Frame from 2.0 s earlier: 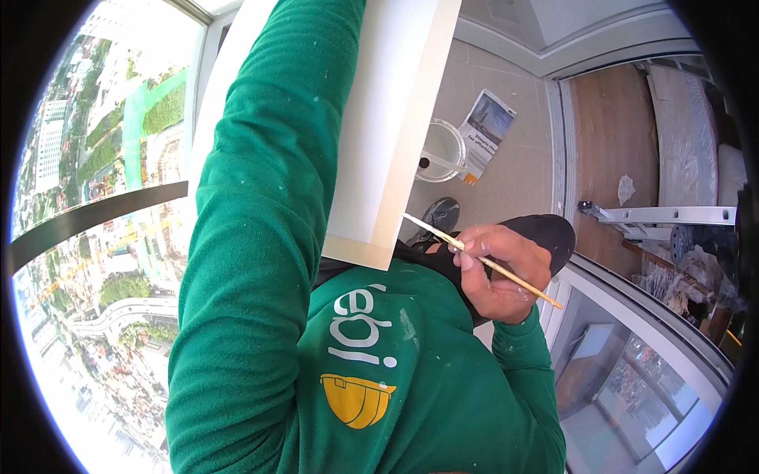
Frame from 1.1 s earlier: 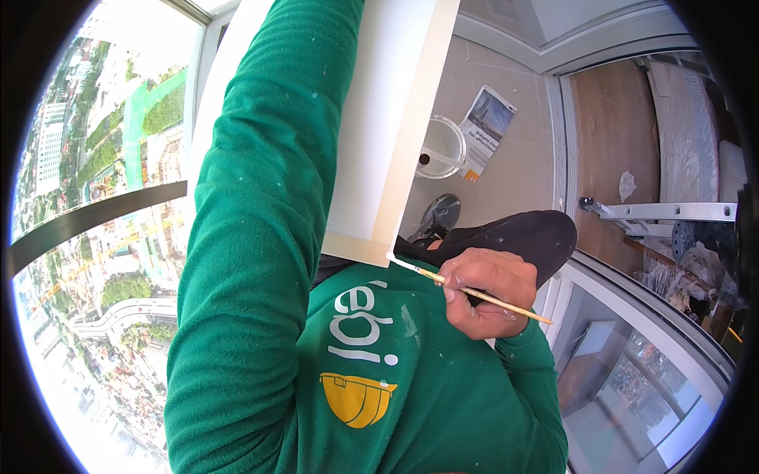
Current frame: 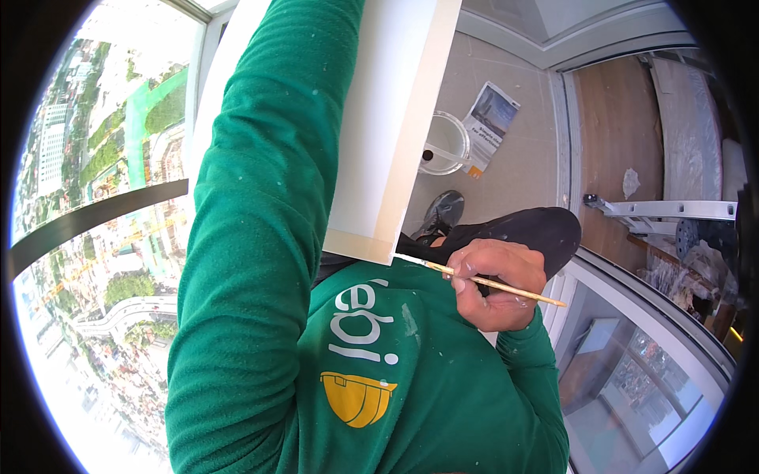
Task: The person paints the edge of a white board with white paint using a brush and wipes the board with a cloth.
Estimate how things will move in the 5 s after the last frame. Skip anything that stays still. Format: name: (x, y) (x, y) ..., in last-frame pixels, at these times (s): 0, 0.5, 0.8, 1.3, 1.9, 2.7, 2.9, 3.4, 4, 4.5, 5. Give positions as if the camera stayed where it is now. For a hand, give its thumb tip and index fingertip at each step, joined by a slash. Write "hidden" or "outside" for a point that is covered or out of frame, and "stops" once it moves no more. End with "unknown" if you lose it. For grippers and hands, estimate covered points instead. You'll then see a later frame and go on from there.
thin wooden paintbrush: (480, 280) (476, 286) (478, 288) (485, 268) (478, 281) (474, 288) (484, 262) (512, 125) hidden hidden (471, 133)
white board with taped edges: (359, 110) (349, 106) (343, 105) (338, 93) (328, 88) (321, 89) (320, 87) (328, 78) (321, 94) (329, 92) (334, 85)
right hand: (458, 276)/(465, 271) (453, 282)/(458, 279) (451, 285)/(458, 280) (458, 261)/(466, 256) (448, 275)/(457, 271) (443, 281)/(449, 276) (451, 252)/(460, 245) (497, 123)/(499, 121) (428, 139)/(428, 140) (432, 146)/(431, 145) (466, 137)/(463, 133)

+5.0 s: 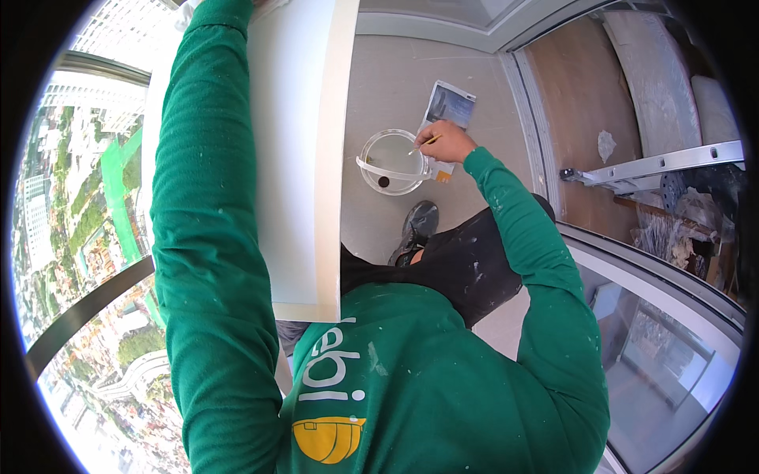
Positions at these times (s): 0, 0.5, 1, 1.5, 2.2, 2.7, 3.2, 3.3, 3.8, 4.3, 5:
thin wooden paintbrush: (426, 143) (439, 146) (445, 147) (479, 183) (460, 226) (458, 225) (456, 227) (454, 240) (456, 220) (455, 231) (452, 246)
white board with taped edges: (270, 142) (279, 134) (286, 128) (288, 139) (298, 142) stops
white cloth: (268, 8) (285, 1) outside hidden hidden hidden hidden hidden hidden hidden hidden
right hand: (422, 148)/(418, 145) (434, 152)/(429, 148) (437, 151)/(440, 150) (477, 184)/(474, 175) (438, 224)/(439, 211) (434, 223)/(435, 213) (429, 225)/(431, 216) (425, 237)/(427, 229) (430, 215)/(432, 207) (427, 233)/(428, 223) (423, 246)/(425, 239)

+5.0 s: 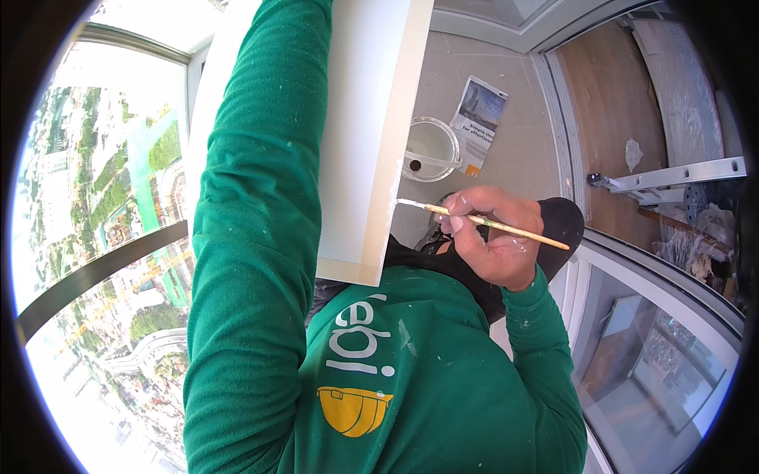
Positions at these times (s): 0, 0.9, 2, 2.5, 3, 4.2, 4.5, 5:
thin wooden paintbrush: (483, 220) (476, 237) (466, 258) (480, 222) (470, 232) (457, 270) (518, 133) hidden
white board with taped edges: (334, 122) (331, 124) (306, 99) (291, 87) (298, 87) (291, 87) (285, 93) (285, 112)
right hand: (455, 219)/(457, 211) (448, 234)/(451, 226) (437, 243)/(443, 239) (448, 217)/(454, 210) (444, 225)/(447, 217) (429, 275)/(433, 268) (494, 131)/(494, 127) (420, 144)/(420, 146)

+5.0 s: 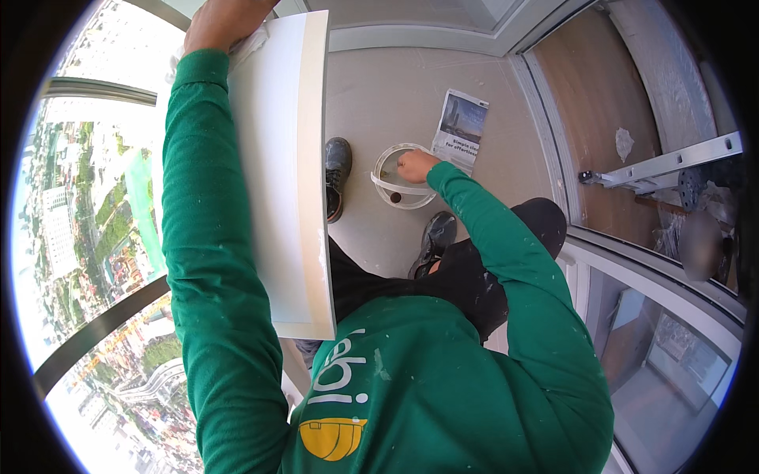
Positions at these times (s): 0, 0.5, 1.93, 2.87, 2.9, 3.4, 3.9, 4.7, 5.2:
thin wooden paintbrush: hidden hidden (475, 149) (438, 204) (438, 210) (441, 194) (437, 206) hidden hidden
white board with taped edges: (259, 166) (247, 185) (288, 164) (299, 167) (299, 167) (300, 167) (301, 168) (288, 172) (272, 180)
white cloth: (249, 45) (228, 60) (284, 31) (294, 26) (294, 26) (297, 25) (297, 25) (284, 34) (262, 45)
left hand: outside/(253, 3) (246, 9)/(229, 20) outside outside outside outside outside outside outside/(258, 8)
right hand: (402, 168)/(402, 169) (405, 180)/(405, 178) (460, 150)/(454, 143) (409, 208)/(409, 198) (409, 213)/(408, 204) (410, 191)/(410, 183) (407, 206)/(406, 197) (400, 169)/(399, 166) (408, 178)/(408, 176)

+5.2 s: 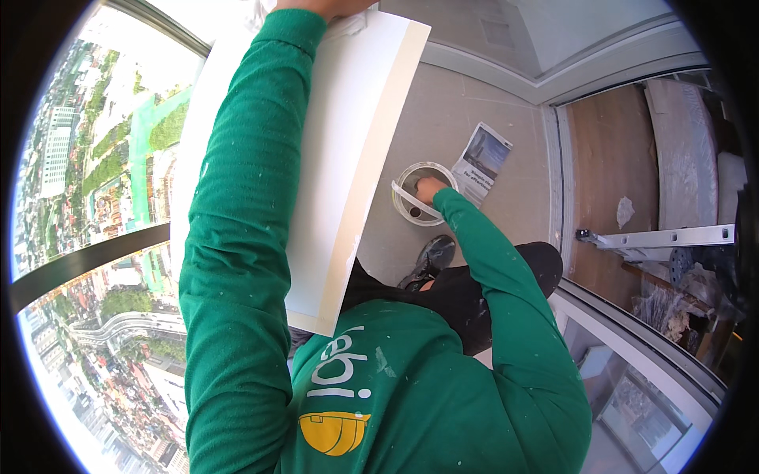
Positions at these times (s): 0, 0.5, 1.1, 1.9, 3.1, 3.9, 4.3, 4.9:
thin wooden paintbrush: hidden (441, 172) (467, 185) (494, 172) (493, 215) (488, 223) (491, 216) (484, 239)
white board with taped edges: (311, 160) (317, 157) (329, 156) (340, 157) (346, 157) stops
white cloth: (346, 25) (356, 23) (376, 22) (389, 24) (399, 26) (402, 27) stops
right hand: (420, 194)/(420, 193) (437, 177)/(433, 176) (461, 193)/(454, 189) (486, 169)/(481, 169) (477, 211)/(480, 202) (470, 219)/(472, 208) (473, 213)/(476, 204) (463, 234)/(467, 227)

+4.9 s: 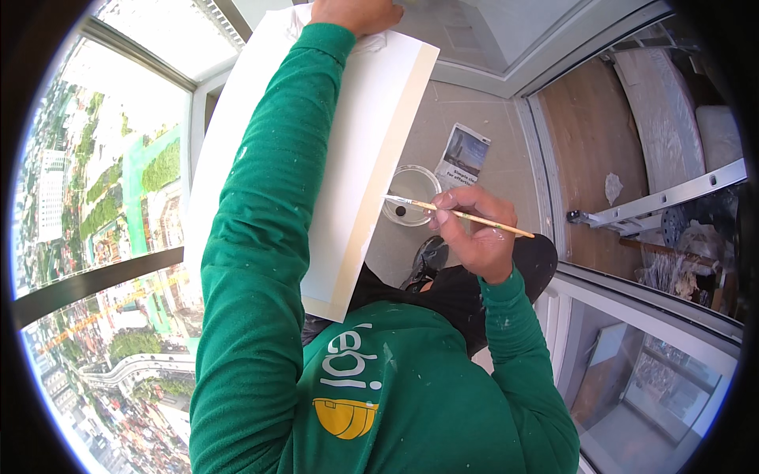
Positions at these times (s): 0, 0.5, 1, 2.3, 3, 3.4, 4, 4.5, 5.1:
thin wooden paintbrush: (460, 214) (469, 196) (459, 226) (465, 219) (450, 247) (456, 231) (447, 257) (466, 228) (444, 264)
right hand: (440, 212)/(443, 205) (452, 189)/(454, 183) (439, 225)/(440, 217) (448, 217)/(453, 209) (429, 246)/(432, 239) (436, 231)/(438, 223) (426, 249)/(430, 241) (446, 225)/(449, 214) (426, 254)/(427, 248)

